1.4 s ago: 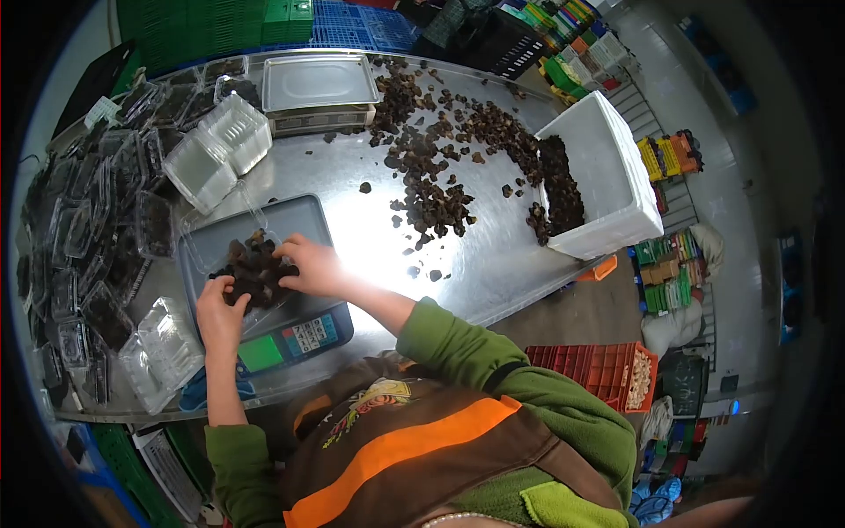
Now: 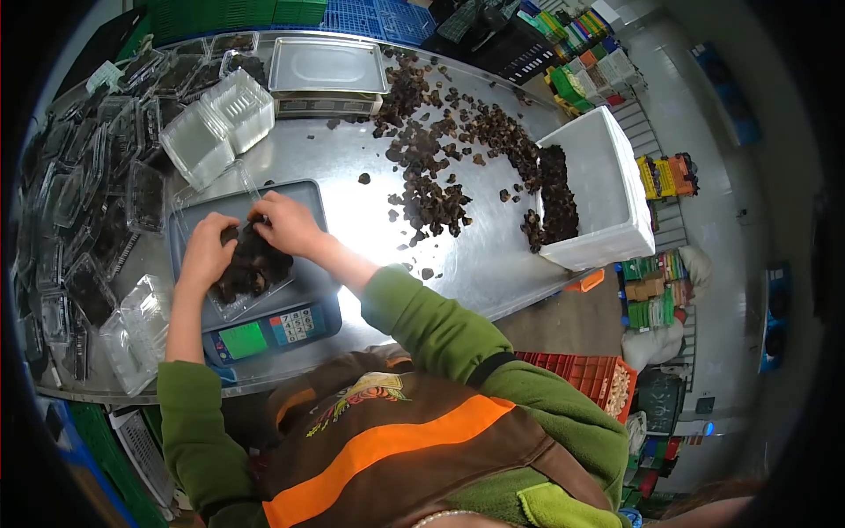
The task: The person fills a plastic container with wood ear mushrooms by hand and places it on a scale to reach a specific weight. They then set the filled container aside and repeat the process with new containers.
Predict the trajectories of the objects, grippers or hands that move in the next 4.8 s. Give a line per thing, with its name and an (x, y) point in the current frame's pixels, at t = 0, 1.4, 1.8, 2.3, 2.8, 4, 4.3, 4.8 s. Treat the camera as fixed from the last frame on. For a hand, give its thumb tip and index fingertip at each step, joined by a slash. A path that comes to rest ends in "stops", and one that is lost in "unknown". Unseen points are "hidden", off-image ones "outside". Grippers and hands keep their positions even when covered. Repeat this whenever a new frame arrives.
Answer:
dark wood ear mushroom piece: hidden (262, 255) (302, 230) hidden hidden hidden hidden hidden
left hand: (233, 245)/(235, 222) (170, 233)/(162, 216) (171, 246)/(164, 232) (176, 239)/(152, 224) (190, 231)/(166, 217) (163, 213)/(173, 218) (180, 265)/(186, 254) unknown
right hand: (259, 232)/(252, 216) (263, 264)/(260, 248) (310, 221)/(313, 214) (330, 233)/(331, 223) (292, 264)/(289, 251) (357, 210)/(354, 206) (312, 238)/(306, 244) unknown

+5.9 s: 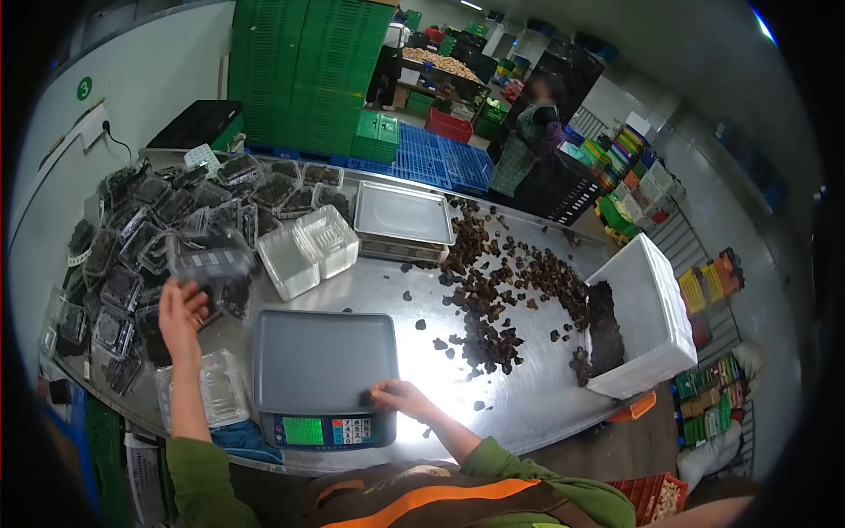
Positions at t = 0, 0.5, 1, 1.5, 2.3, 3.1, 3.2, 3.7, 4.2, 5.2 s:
clear plastic clamshell container: (205, 385) (205, 385) (219, 380) (241, 396) (335, 359) (326, 358) stops
left hand: (172, 288)/(178, 278) (237, 392)/(226, 384) (233, 391)/(222, 392) (214, 362)/(204, 359) (384, 397)/(386, 377) (485, 363)/(481, 333) (497, 355)/(492, 330) (431, 281)/(419, 280) (450, 273)/(443, 268) (469, 335)/(458, 315)
right hand: (374, 394)/(372, 393) (376, 406)/(374, 403) (369, 426)/(368, 420) (366, 437)/(366, 430) (418, 443)/(417, 438) (506, 372)/(520, 356) (504, 357)/(513, 340) (552, 290)/(559, 293) (496, 243)/(495, 245) (535, 331)/(533, 309)

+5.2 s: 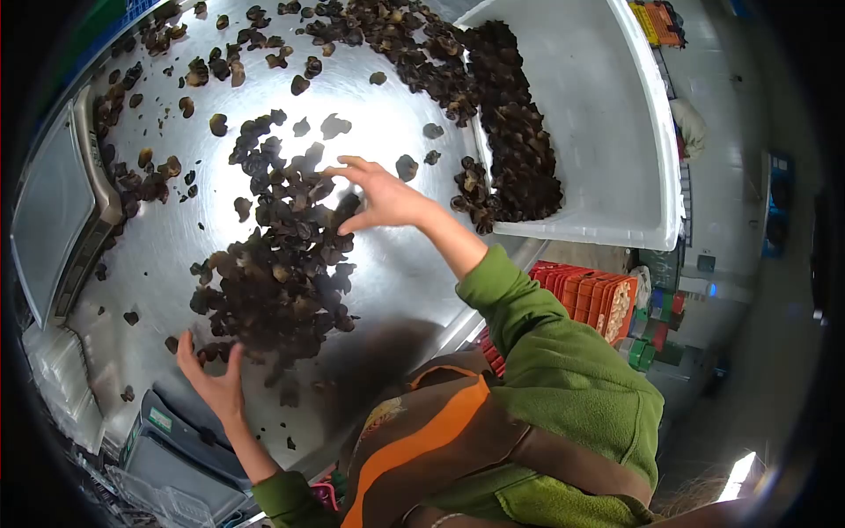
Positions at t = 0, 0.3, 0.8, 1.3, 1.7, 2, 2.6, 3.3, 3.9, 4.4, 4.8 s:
handful of wood ear mushrooms: (271, 288) (271, 272) (286, 316) (291, 326) (267, 422) outside (184, 504) stops
left hand: (227, 347)/(187, 331) (272, 325)/(214, 278) (287, 373)/(230, 331) (315, 348)/(278, 315) (275, 449)/(238, 444) outside (206, 522)/(176, 519) outside/(174, 523) (195, 521)/(181, 516) outside outside
right hand: (347, 236)/(326, 176) (319, 271)/(279, 203) (344, 306)/(299, 244) (312, 348)/(279, 306) (279, 438)/(239, 411) outside (210, 516)/(170, 511) (302, 408)/(304, 375) (317, 390)/(315, 373) (312, 397)/(303, 377) (307, 393)/(303, 381)

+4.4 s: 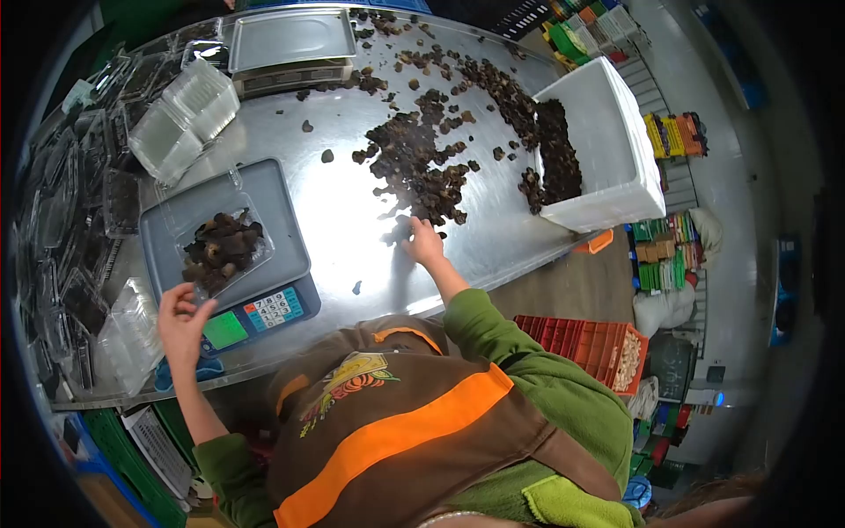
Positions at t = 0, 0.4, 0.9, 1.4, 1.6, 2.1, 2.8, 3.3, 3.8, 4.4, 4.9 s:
clear plastic clamshell container: (220, 240) (220, 240) (220, 240) (220, 240) (220, 240) (220, 240) (215, 236) (224, 249) (225, 240) (69, 190) hidden
handful of wood ear mushrooms: (223, 251) (223, 251) (223, 251) (223, 251) (223, 251) (223, 251) (223, 251) (223, 245) (223, 238) (77, 185) hidden
dark wood ear mushroom piece: (405, 231) (401, 232) (399, 237) (219, 221) (183, 218) (183, 218) (183, 218) hidden hidden hidden hidden
left hand: (205, 303)/(189, 286) (199, 287)/(190, 280) (177, 268)/(170, 255) (167, 250)/(159, 238) (165, 267)/(158, 257) (170, 289)/(168, 283) (198, 272)/(193, 269) (183, 282)/(194, 278) (204, 286)/(206, 286) (79, 264)/(82, 250) (196, 240)/(196, 230)
right hand: (405, 243)/(408, 224) (402, 239)/(403, 230) (393, 230)/(395, 228) (225, 222)/(224, 209) (239, 212)/(238, 203) (274, 176)/(274, 174) (227, 157)/(241, 151) (259, 233)/(258, 216) (271, 242)/(275, 250) (263, 270)/(267, 271) (311, 327)/(312, 316)

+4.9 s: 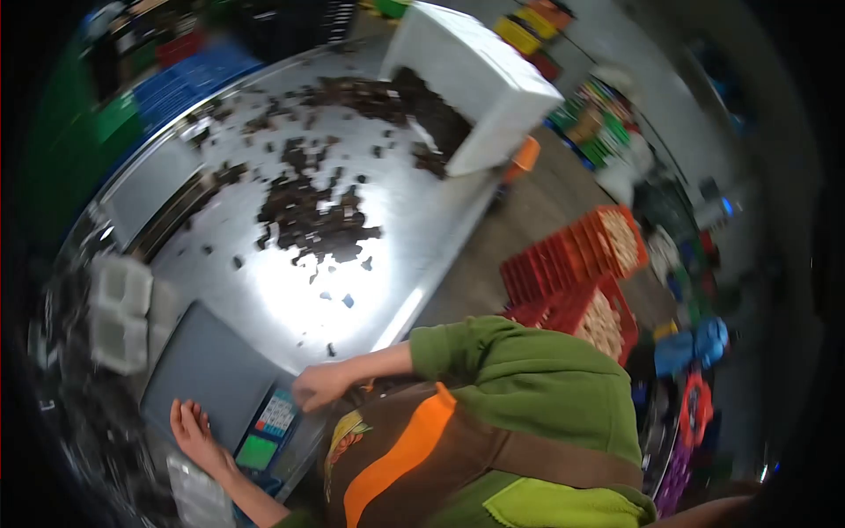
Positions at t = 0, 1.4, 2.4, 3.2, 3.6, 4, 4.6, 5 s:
white foam box: (470, 87) (478, 91) (427, 98) (376, 144) (441, 97) (486, 88) (484, 113) (484, 113)
left hand: (182, 407)/(178, 398) (493, 71)/(479, 78) (453, 93)/(447, 95) (326, 253)/(336, 229) (434, 135)/(435, 133) (534, 77)/(525, 76) (406, 181)/(394, 167) (370, 223)/(359, 203)
right hand: (308, 412)/(304, 402) (508, 165)/(493, 180) (499, 149)/(474, 146) (508, 140)/(489, 136) (529, 132)/(517, 125) (493, 166)/(506, 162) (466, 193)/(466, 192) (415, 209)/(419, 184)

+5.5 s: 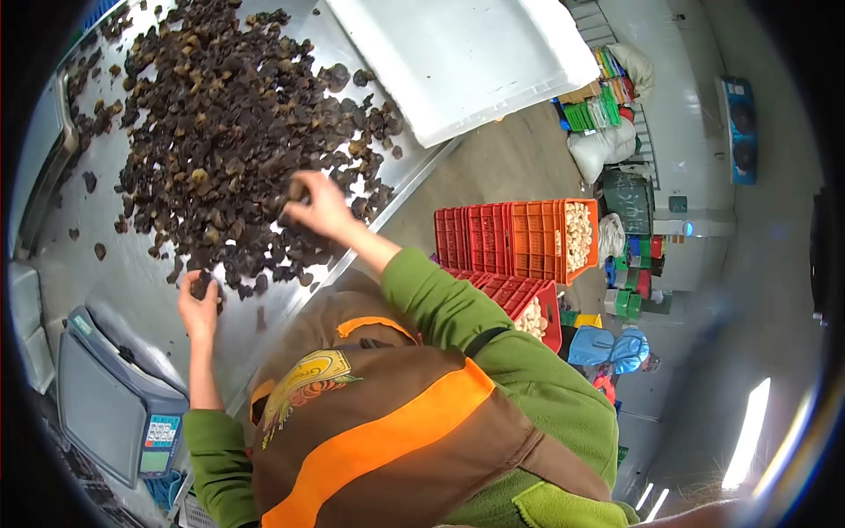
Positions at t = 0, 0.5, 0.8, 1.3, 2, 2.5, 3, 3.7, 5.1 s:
left hand: (212, 282)/(201, 273) (211, 290)/(201, 282) (216, 283)/(199, 270) (236, 247)/(221, 224) (214, 252)/(222, 248) (237, 248)/(234, 245) (224, 245)/(209, 234) (218, 186)/(213, 179) (202, 158)/(189, 131)
right hand: (291, 210)/(295, 181) (261, 186)/(263, 163) (239, 178)/(248, 176) (246, 222)/(245, 226) (260, 270)/(261, 263) (341, 256)/(347, 255) (407, 277)/(403, 277) (300, 108)/(306, 97) (228, 150)/(224, 115)

